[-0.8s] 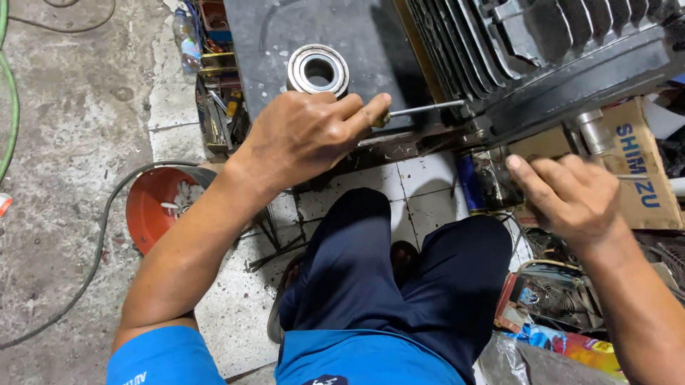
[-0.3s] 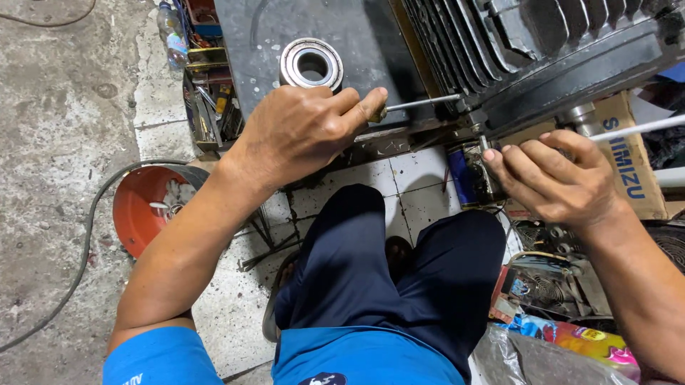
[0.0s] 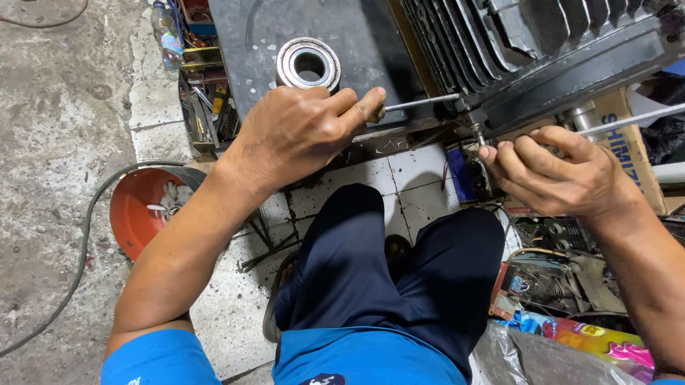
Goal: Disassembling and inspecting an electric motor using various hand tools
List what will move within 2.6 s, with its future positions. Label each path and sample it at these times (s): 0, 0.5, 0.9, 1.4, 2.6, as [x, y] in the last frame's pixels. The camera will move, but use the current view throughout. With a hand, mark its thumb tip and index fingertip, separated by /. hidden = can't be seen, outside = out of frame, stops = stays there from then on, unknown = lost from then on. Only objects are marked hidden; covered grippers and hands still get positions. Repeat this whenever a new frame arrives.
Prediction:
long silver L-shaped hex key: [591, 132] [583, 128] [577, 131] [538, 140] [543, 135]
right hand: [487, 155]/[485, 155] [507, 173]/[497, 147] [490, 170]/[489, 144] [581, 154]/[551, 128] [535, 146]/[561, 126]

